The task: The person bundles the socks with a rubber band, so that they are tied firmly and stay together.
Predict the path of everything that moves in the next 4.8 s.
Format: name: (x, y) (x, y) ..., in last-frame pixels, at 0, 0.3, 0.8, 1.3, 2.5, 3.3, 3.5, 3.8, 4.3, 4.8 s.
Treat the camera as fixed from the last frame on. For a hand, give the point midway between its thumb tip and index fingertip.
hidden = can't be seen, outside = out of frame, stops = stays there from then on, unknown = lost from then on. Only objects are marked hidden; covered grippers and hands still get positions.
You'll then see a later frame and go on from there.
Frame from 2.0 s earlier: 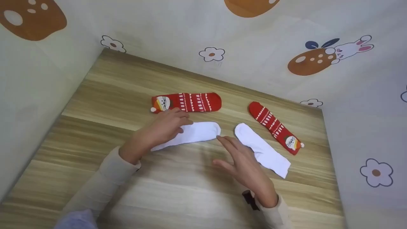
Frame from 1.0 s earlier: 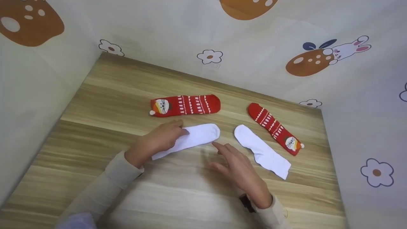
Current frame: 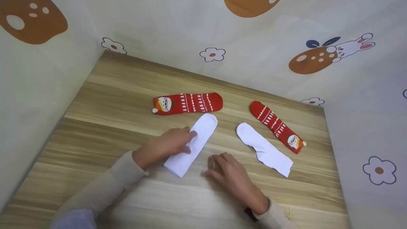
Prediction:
white sock: (192, 146) (195, 144) (199, 147) (201, 150) (207, 156) (209, 163) (209, 165) (209, 167) stops
left hand: (192, 146) (195, 147) (197, 150) (192, 148) (191, 149) (183, 156) (183, 161) (183, 166) (199, 154) (213, 146)
right hand: (206, 166) (202, 173) (203, 170) (212, 168) (227, 170) (231, 172) (232, 172) (233, 171) (249, 163) (272, 165)

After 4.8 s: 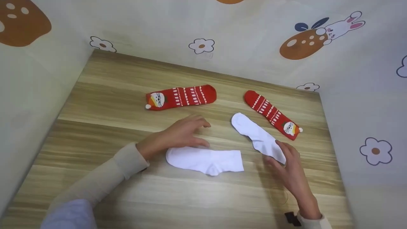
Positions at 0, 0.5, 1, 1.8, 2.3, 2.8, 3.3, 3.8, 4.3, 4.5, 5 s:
white sock: (259, 138) (259, 138) (262, 137) (262, 137) (262, 138) (261, 139) (263, 135) (261, 132) (259, 129) (258, 128) (255, 127)
left hand: (207, 138) (220, 128) (228, 127) (235, 120) (236, 120) (236, 121) (236, 118) (233, 114) (227, 111) (226, 111) (222, 111)
right hand: (268, 152) (277, 152) (278, 153) (281, 151) (280, 153) (281, 155) (288, 150) (290, 148) (290, 144) (291, 143) (289, 141)

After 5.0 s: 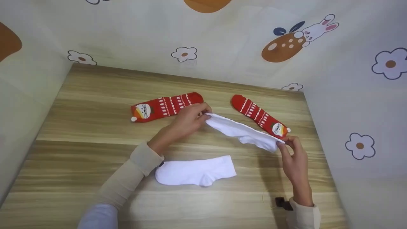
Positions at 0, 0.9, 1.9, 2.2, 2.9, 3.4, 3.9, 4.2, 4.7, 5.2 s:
white sock: (196, 171) (196, 171) (196, 171) (196, 171) (196, 171) (196, 171) (196, 171) (196, 171) (191, 189) (194, 174)
white sock: (244, 132) (235, 132) (222, 136) (220, 140) (212, 151) (203, 161) (199, 171) (196, 172) (196, 173) (199, 161)
left hand: (209, 118) (200, 117) (187, 123) (182, 128) (173, 145) (165, 156) (161, 172) (159, 172) (161, 171) (165, 158)
right hand: (278, 143) (271, 136) (258, 140) (256, 141) (246, 146) (237, 152) (230, 159) (226, 162) (221, 166) (225, 156)

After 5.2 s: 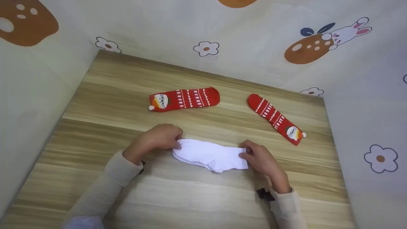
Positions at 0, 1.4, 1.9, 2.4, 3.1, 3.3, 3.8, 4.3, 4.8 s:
red Christmas sock: (185, 99) (185, 99) (185, 99) (184, 99) (186, 100) (187, 101) (193, 102) (193, 97) (197, 97)
left hand: (178, 148) (177, 108) (171, 107) (164, 108) (163, 117) (163, 119) (169, 124) (179, 128) (188, 133)
right hand: (236, 154) (239, 118) (234, 112) (231, 109) (229, 110) (229, 110) (227, 113) (223, 114) (217, 120)

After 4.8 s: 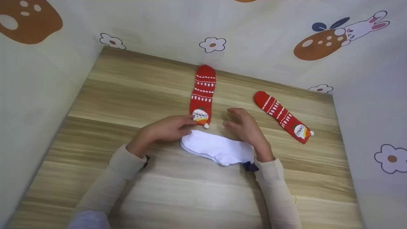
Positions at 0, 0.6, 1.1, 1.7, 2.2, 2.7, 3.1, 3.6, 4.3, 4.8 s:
red Christmas sock: (203, 95) (206, 96) (207, 98) (208, 100) (210, 102) (212, 107) (211, 108) (211, 111) (210, 116) (209, 116)
left hand: (194, 131) (204, 132) (208, 134) (204, 117) (202, 106) (198, 98) (194, 95) (191, 93) (185, 101) (183, 105)
right hand: (223, 118) (218, 122) (218, 124) (219, 126) (224, 125) (227, 124) (228, 125) (230, 123) (234, 123) (236, 123)

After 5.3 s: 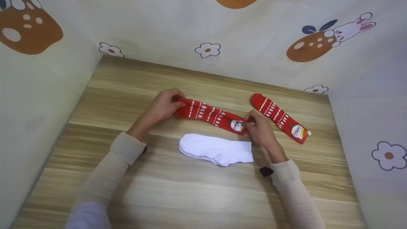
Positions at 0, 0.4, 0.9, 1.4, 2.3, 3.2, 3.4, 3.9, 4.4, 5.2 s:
red Christmas sock: (211, 114) (217, 113) (220, 117) (220, 125) (218, 141) (218, 147) stops
left hand: (183, 104) (185, 101) (185, 103) (183, 115) (180, 134) (180, 141) (180, 142) (179, 144) (182, 140) (196, 114)
right hand: (242, 123) (251, 120) (256, 121) (255, 127) (251, 140) (248, 148) (247, 149) (246, 149) (250, 146) (281, 123)

